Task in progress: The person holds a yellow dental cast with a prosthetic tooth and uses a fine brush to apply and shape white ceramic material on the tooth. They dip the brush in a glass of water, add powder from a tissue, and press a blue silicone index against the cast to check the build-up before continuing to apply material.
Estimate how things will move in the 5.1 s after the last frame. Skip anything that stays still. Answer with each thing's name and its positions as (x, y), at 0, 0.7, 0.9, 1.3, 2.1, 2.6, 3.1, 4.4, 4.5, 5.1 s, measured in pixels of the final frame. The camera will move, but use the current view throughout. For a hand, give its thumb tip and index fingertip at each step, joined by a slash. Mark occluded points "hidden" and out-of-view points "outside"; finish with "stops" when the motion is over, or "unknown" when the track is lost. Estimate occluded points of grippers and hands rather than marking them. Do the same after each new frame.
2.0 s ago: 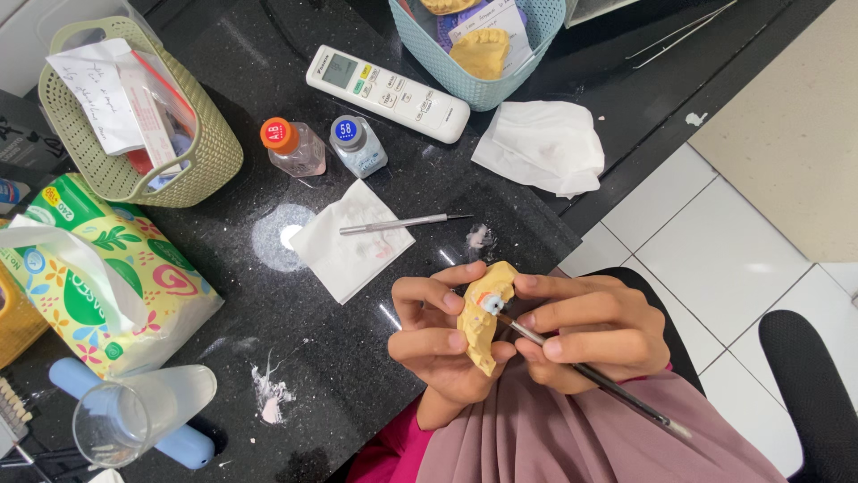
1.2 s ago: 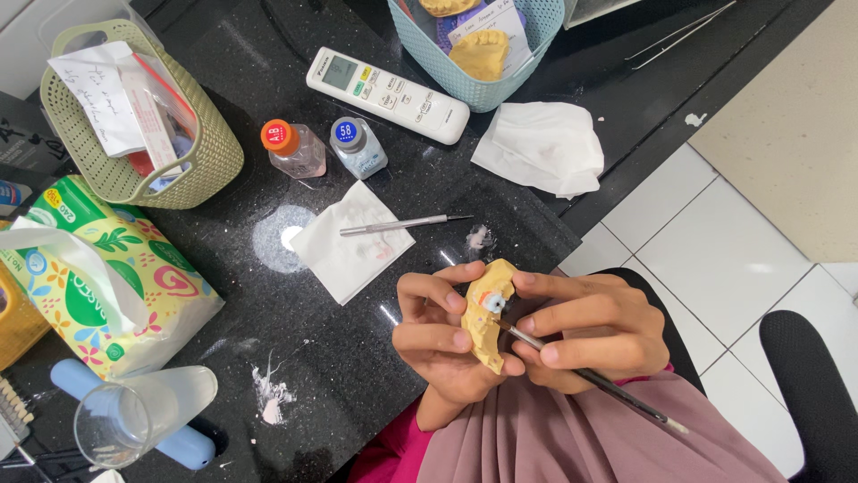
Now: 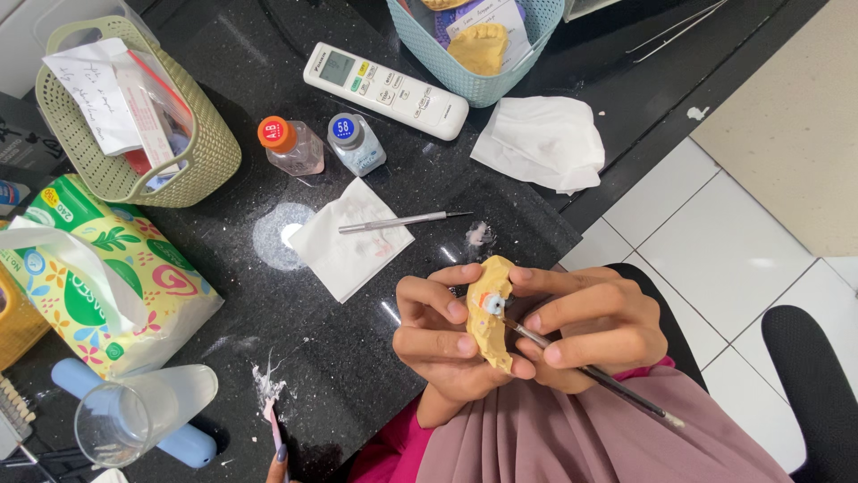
yellow dental cast with prosthetic tooth: (488, 310) (484, 306) (484, 307) (445, 291) (477, 291) (412, 310) (416, 311) (496, 278) (501, 276) (513, 270)
fine black-handled brush: (591, 370) (593, 368) (592, 369) (629, 338) (689, 332) (561, 239) (541, 251) (694, 301) (680, 319) (622, 330)
left hand: (531, 370)/(467, 339) (509, 363)/(448, 315) (507, 367)/(448, 318) (440, 337)/(408, 305) (454, 318)/(432, 278) (393, 359)/(367, 316) (396, 362)/(371, 318) (489, 314)/(453, 279) (495, 312)/(459, 278) (524, 312)/(476, 281)
right hand: (512, 337)/(554, 338) (515, 326)/(555, 326) (515, 328)/(554, 326) (569, 306)/(606, 294) (603, 317)/(646, 292) (479, 272)/(500, 263) (465, 286)/(475, 278) (621, 284)/(650, 265) (608, 300)/(643, 275) (574, 297)/(605, 289)

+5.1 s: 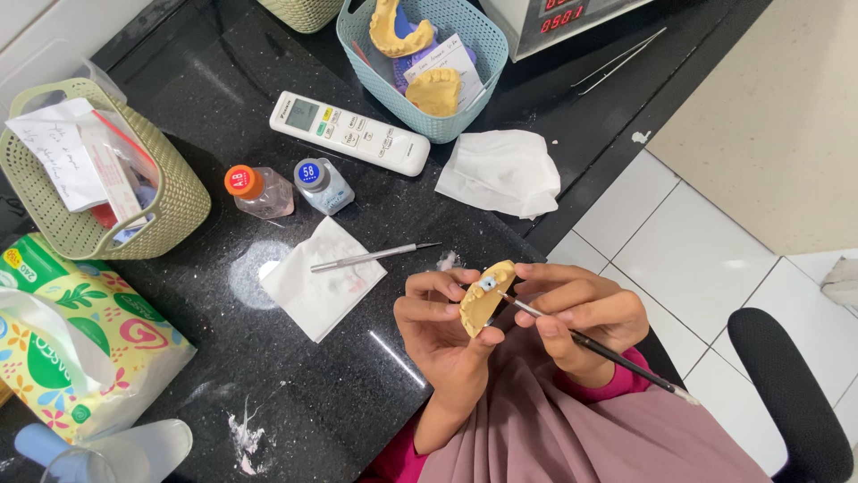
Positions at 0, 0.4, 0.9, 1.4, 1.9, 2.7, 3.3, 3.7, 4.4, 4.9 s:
yellow dental cast with prosthetic tooth: (485, 295) (487, 297) (485, 298) (477, 299) (473, 299) (474, 299) (477, 301) (477, 304) (473, 299) (495, 311)
fine black-handled brush: (594, 346) (587, 347) (590, 349) (603, 354) (599, 355) (595, 358) (586, 361) (576, 359) (601, 340) (596, 272)
left hand: (499, 336)/(451, 309) (508, 344)/(458, 315) (503, 345)/(456, 315) (486, 343)/(450, 311) (482, 343)/(448, 311) (481, 343)/(446, 311) (486, 346)/(446, 314) (481, 349)/(442, 316) (457, 330)/(432, 300) (475, 334)/(453, 295)
right hand: (546, 317)/(575, 307) (534, 317)/(561, 310) (537, 308)/(556, 322) (555, 318)/(569, 324) (544, 315)/(566, 313) (542, 321)/(557, 320) (525, 333)/(557, 325) (518, 330)/(552, 324) (557, 306)/(584, 298) (558, 235)/(578, 222)

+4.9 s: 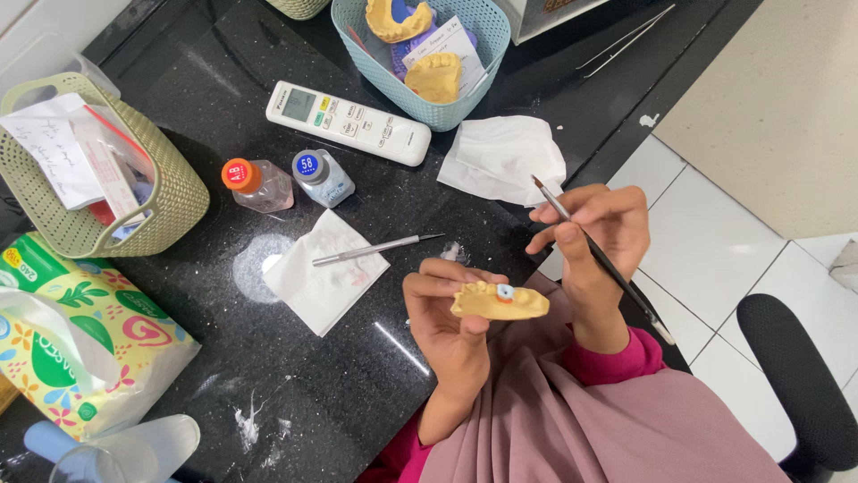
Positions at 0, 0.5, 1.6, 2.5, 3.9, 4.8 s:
yellow dental cast with prosthetic tooth: (500, 302) (515, 294) (312, 371) (294, 377) (309, 374) (319, 375)
fine black-handled brush: (603, 260) (600, 224) (258, 229) hidden (276, 65) (191, 99)
green perforated basket with papers and packets: (99, 172) (99, 172) (99, 172) (167, 91) (183, 84) (179, 81)
white handwritten paper note: (52, 148) (52, 148) (52, 148) (112, 81) (129, 66) (137, 70)
small white box with red lettering: (110, 176) (110, 176) (110, 176) (174, 88) (192, 79) hidden
left hand: (481, 326)/(457, 286) (494, 302)/(468, 274) (299, 400)/(276, 382) (278, 399)/(270, 384) (295, 396)/(270, 379) (304, 394)/(283, 378)
right hand: (564, 224)/(584, 209) (579, 186)/(547, 180) (236, 258)/(195, 220) (218, 77)/(223, 75) (243, 73)/(231, 50) (207, 131)/(173, 62)

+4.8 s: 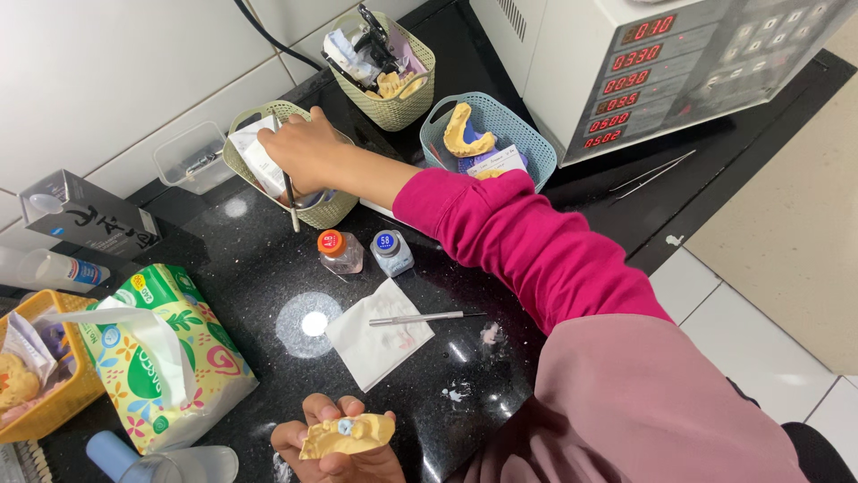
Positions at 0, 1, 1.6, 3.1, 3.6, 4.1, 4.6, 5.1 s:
yellow dental cast with prosthetic tooth: (347, 433) (345, 436) (341, 435) (431, 391) (520, 371) (555, 369) (573, 383) (562, 368)
fine black-handled brush: (286, 174) (302, 202) (304, 185) (673, 270) (665, 331) (668, 334) (659, 346) (675, 386)
blue dental cast: hidden hidden hidden (586, 245) (623, 296) (614, 294) (610, 348) (632, 337)
white handwritten paper note: (255, 150) (265, 138) (264, 148) (273, 167) stops
left hand: (332, 449)/(313, 430) (327, 454)/(308, 434) (326, 455)/(307, 432) (414, 408)/(391, 377) (507, 376)/(488, 348) (547, 368)/(521, 344) (557, 378)/(538, 347) (568, 396)/(527, 364)
right hand: (291, 200)/(280, 146) (334, 187)/(303, 180) (323, 174)/(298, 171) (581, 256)/(590, 212) (608, 298)/(654, 280) (651, 310)/(629, 273) (659, 361)/(627, 334) (695, 354)/(652, 328)

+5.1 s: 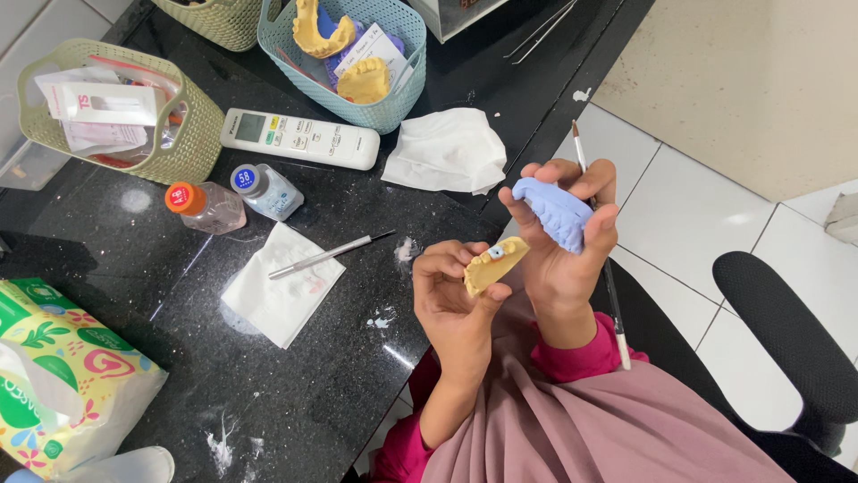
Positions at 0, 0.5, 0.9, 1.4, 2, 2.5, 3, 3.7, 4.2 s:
yellow dental cast with prosthetic tooth: (495, 264) (507, 241) (512, 239) (497, 246) (481, 252) (481, 250) (461, 259) (437, 267) (432, 267)
fine black-handled brush: (602, 248) (589, 216) (591, 210) (586, 218) (586, 241) (573, 262) (569, 217) (452, 218) (423, 212)
blue dental cast: (554, 212) (542, 163) (545, 158) (535, 173) (533, 225) (510, 240) (498, 199) (418, 215) (387, 211)
left hand: (504, 290)/(462, 271) (505, 286)/(481, 254) (528, 283)/(497, 252) (515, 291)/(473, 244) (522, 287)/(455, 223) (521, 280)/(453, 221) (504, 281)/(431, 233) (480, 285)/(401, 247) (477, 285)/(395, 250)
right hand: (613, 209)/(573, 198) (597, 150)/(564, 150) (602, 147)/(569, 142) (591, 164)/(556, 161) (582, 217)/(555, 207) (551, 240)/(549, 214) (529, 180)/(521, 177) (420, 239)/(403, 216) (386, 233)/(376, 208)

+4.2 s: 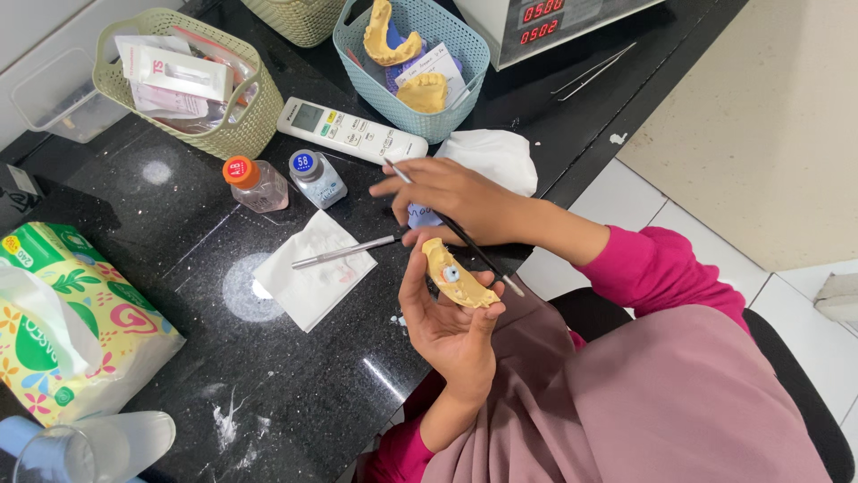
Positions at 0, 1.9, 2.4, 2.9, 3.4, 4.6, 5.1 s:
yellow dental cast with prosthetic tooth: (454, 276) (459, 264) (455, 271) (443, 260) (482, 260) (511, 279) (484, 272)
fine black-handled brush: (450, 224) outside outside hidden hidden (465, 225) (481, 226)
left hand: (497, 300)/(421, 256) (497, 282)/(430, 242) (492, 289)/(426, 248) (479, 278)/(417, 237) (514, 292)/(458, 233) (537, 326)/(505, 242) (509, 310)/(469, 238)
right hand: (411, 239)/(407, 213) outside outside unknown

